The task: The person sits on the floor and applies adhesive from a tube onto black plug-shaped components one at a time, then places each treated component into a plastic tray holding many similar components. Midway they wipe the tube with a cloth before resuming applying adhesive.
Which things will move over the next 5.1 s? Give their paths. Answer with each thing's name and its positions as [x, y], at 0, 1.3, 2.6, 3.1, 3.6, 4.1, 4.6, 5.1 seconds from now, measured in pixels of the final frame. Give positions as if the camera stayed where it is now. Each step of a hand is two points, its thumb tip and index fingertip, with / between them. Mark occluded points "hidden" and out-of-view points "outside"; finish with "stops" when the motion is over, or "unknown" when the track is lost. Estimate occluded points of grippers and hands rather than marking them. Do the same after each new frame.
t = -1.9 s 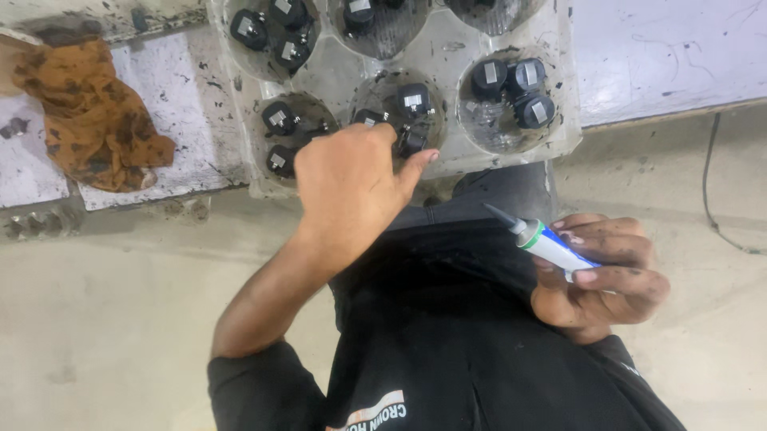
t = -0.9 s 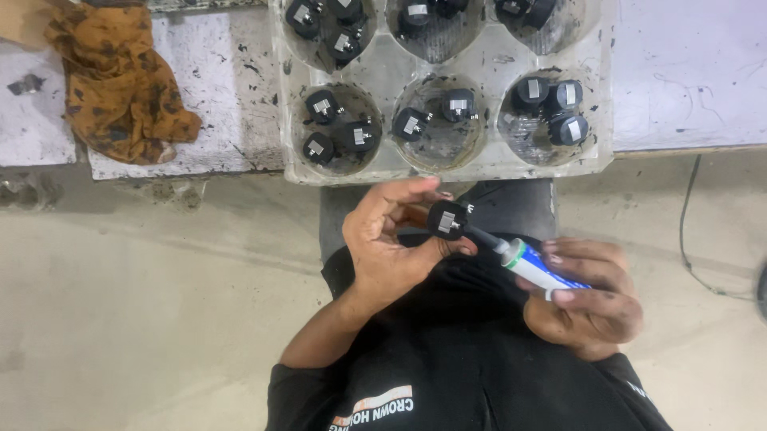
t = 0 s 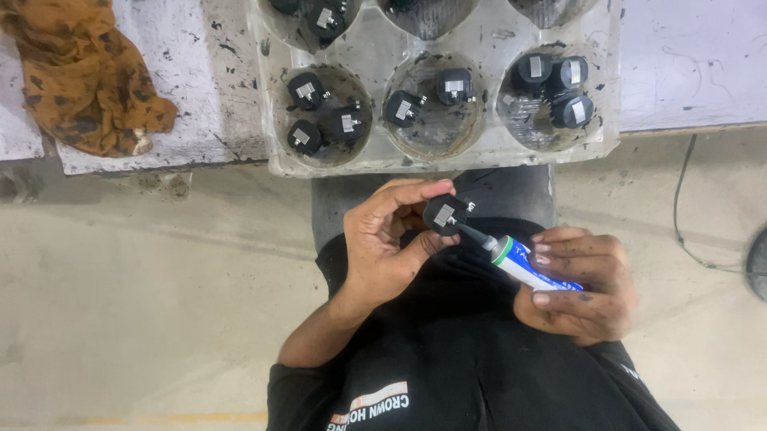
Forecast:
white and blue adhesive tube: [520, 263] [528, 260] [617, 263] [618, 265] [534, 252] [501, 252] stops
black plug-shaped component: [446, 214] [455, 233] [439, 135] stops
black plug-shaped component: hidden hidden hidden outside [431, 225] [427, 213] [429, 207] [424, 205]
left hand: [453, 234]/[445, 186] [447, 250]/[463, 211] [476, 4]/outside outside [445, 234]/[403, 214] [431, 221]/[425, 185] [436, 222]/[430, 180] [435, 224]/[424, 175]
right hand: [537, 289]/[540, 284] [526, 265]/[559, 283] [612, 263]/[670, 288] [618, 261]/[654, 285] [525, 272]/[574, 266] [496, 260]/[521, 272] stops

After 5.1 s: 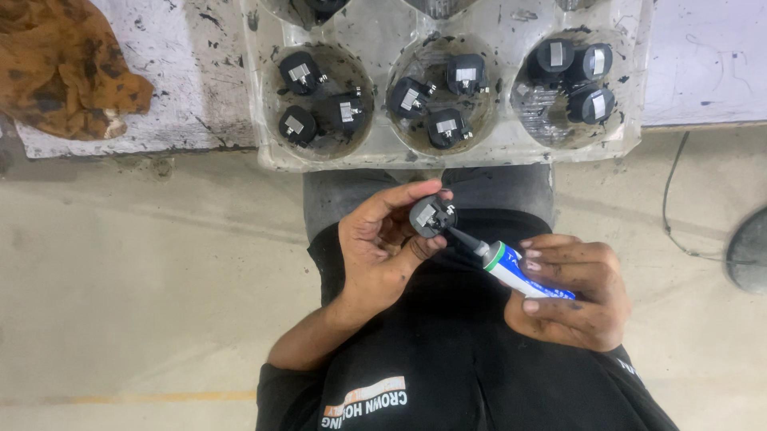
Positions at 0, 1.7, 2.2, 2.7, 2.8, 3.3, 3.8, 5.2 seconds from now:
white and blue adhesive tube: [513, 268] [599, 280] [608, 274] [612, 273] [620, 270] [508, 259] [497, 262] [489, 257]
black plug-shaped component: [431, 217] outside outside stops
black plug-shaped component: hidden hidden outside outside [434, 31] [406, 220] [418, 222] [433, 235]
left hand: [444, 239]/[433, 185] [440, 14]/outside outside outside [426, 87]/[419, 35] [425, 232]/[403, 200] [431, 234]/[421, 196] [423, 254]/[430, 213]
right hand: [507, 278]/[533, 292] [592, 286]/[649, 308] [600, 275]/[655, 303] [609, 275]/[662, 295] [621, 271]/[638, 302] [497, 264]/[537, 278] [490, 272]/[515, 284] [484, 269]/[511, 278]

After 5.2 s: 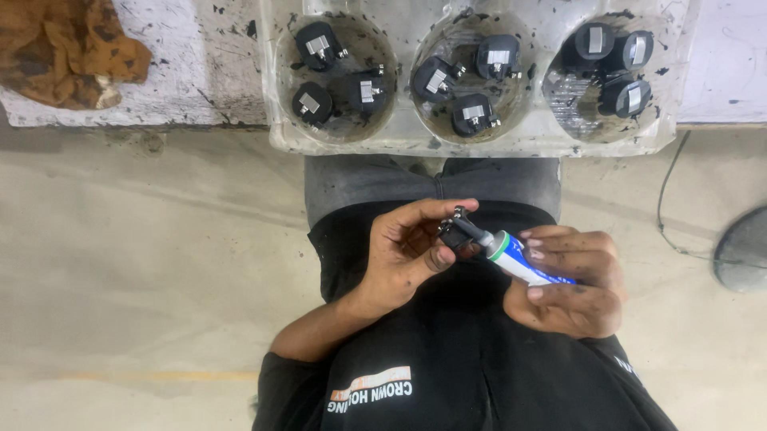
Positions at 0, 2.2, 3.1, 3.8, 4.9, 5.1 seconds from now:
white and blue adhesive tube: [518, 259] [664, 269] [567, 294] [553, 276] [576, 276] [557, 269]
black plug-shaped component: [455, 231] outside stops
left hand: [450, 253]/[459, 209] outside [493, 248]/[495, 209] [485, 246]/[492, 196] [491, 259]/[497, 209] [487, 262]/[496, 215]
right hand: [509, 269]/[542, 282] [652, 271]/[706, 292] [547, 304]/[598, 327] [544, 290]/[571, 311] [553, 277]/[604, 295] [546, 273]/[592, 293]

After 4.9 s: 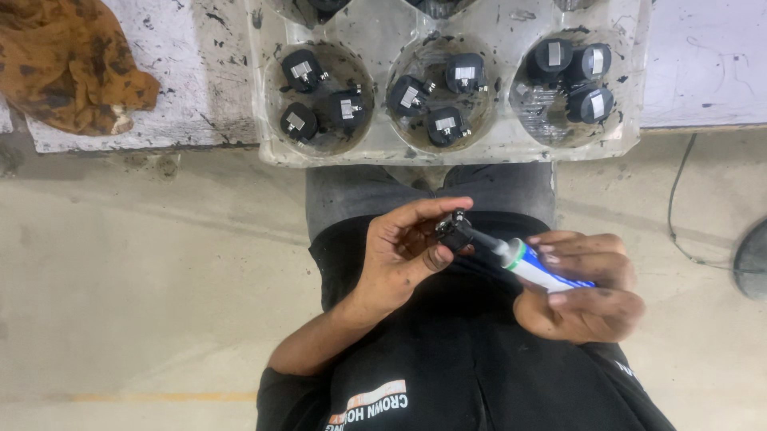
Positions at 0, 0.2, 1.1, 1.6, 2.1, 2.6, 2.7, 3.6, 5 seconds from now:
white and blue adhesive tube: [536, 267] [521, 262] [604, 280] [591, 264] [624, 260] [660, 296] [675, 298] [501, 274] [510, 270]
black plug-shaped component: [454, 231] [454, 233] [428, 121] [426, 62] outside outside stops
black plug-shaped component: [550, 56] [550, 56] [550, 56] [550, 56] [550, 56] [549, 88] [560, 99] [420, 232] [435, 230]
left hand: [453, 253]/[459, 206] [449, 256]/[457, 211] [433, 143]/[431, 107] unknown
right hand: [516, 270]/[561, 284] [512, 267]/[551, 283] [596, 284]/[645, 306] [576, 261]/[630, 288] [608, 261]/[664, 289] [654, 299]/[704, 325] [662, 294]/[677, 325] [492, 292]/[530, 297] [498, 272]/[531, 289]

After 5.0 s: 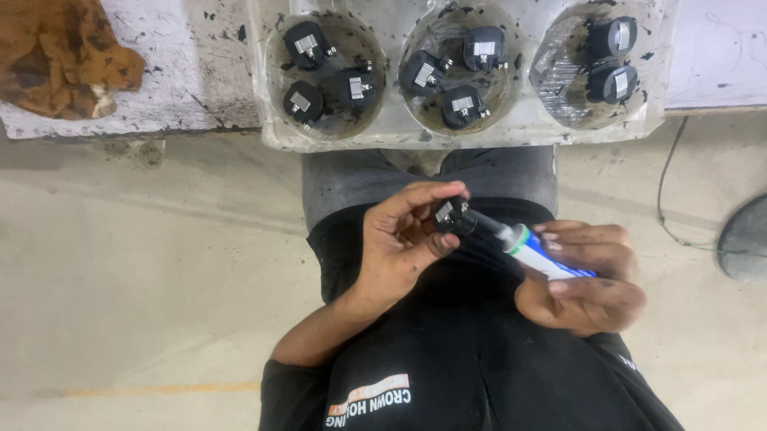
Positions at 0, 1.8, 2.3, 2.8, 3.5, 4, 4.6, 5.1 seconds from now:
white and blue adhesive tube: [542, 256] [672, 253] [517, 222] [436, 209] [236, 182] [242, 163] [263, 184] [269, 194]
stained orange cloth: [62, 60] [62, 60] [62, 60] outside [83, 55] [123, 75] [144, 87] [150, 116]
black plug-shaped component: [453, 215] [555, 53] [570, 37] stops
left hand: [457, 241]/[452, 189] [559, 53]/outside outside outside [170, 155]/[126, 111] [160, 180]/[178, 166] [209, 187]/[195, 176] [210, 218]/[187, 215]
right hand: [528, 258]/[567, 275] [660, 264]/[719, 281] [506, 228]/[567, 236] [429, 218]/[477, 215] [249, 193]/[260, 181] [238, 174]/[235, 148] [256, 191]/[252, 171] [291, 198]/[287, 162]

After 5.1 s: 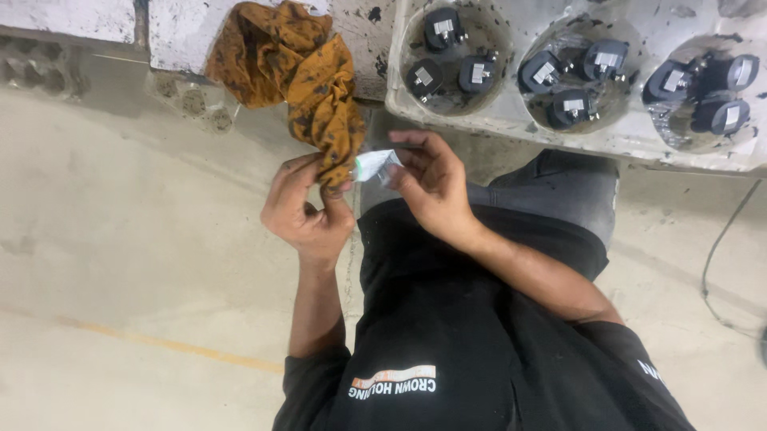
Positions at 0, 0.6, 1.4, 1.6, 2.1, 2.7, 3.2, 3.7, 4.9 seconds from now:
white and blue adhesive tube: [376, 165] [410, 185] [407, 214] [403, 220] [404, 214] [408, 215] [413, 213] [413, 219] [415, 234]
stained orange cloth: [300, 74] [340, 130] [345, 133] [347, 136] [373, 154] [382, 158] [390, 159] [391, 163] [381, 167]
left hand: [336, 169]/[324, 161] [375, 213]/[374, 209] [379, 198]/[367, 185] [373, 194]/[366, 182] [375, 190]/[365, 178] [379, 186]/[370, 178] [387, 185]/[381, 179] [385, 193]/[377, 182] [372, 206]/[368, 196]
right hand: [395, 172]/[399, 140] [422, 185]/[412, 169] [408, 235]/[406, 237] [415, 229]/[405, 236] [403, 234]/[403, 236] [413, 217]/[402, 231] [407, 232]/[406, 233] [418, 232]/[407, 234] [434, 263]/[429, 236]

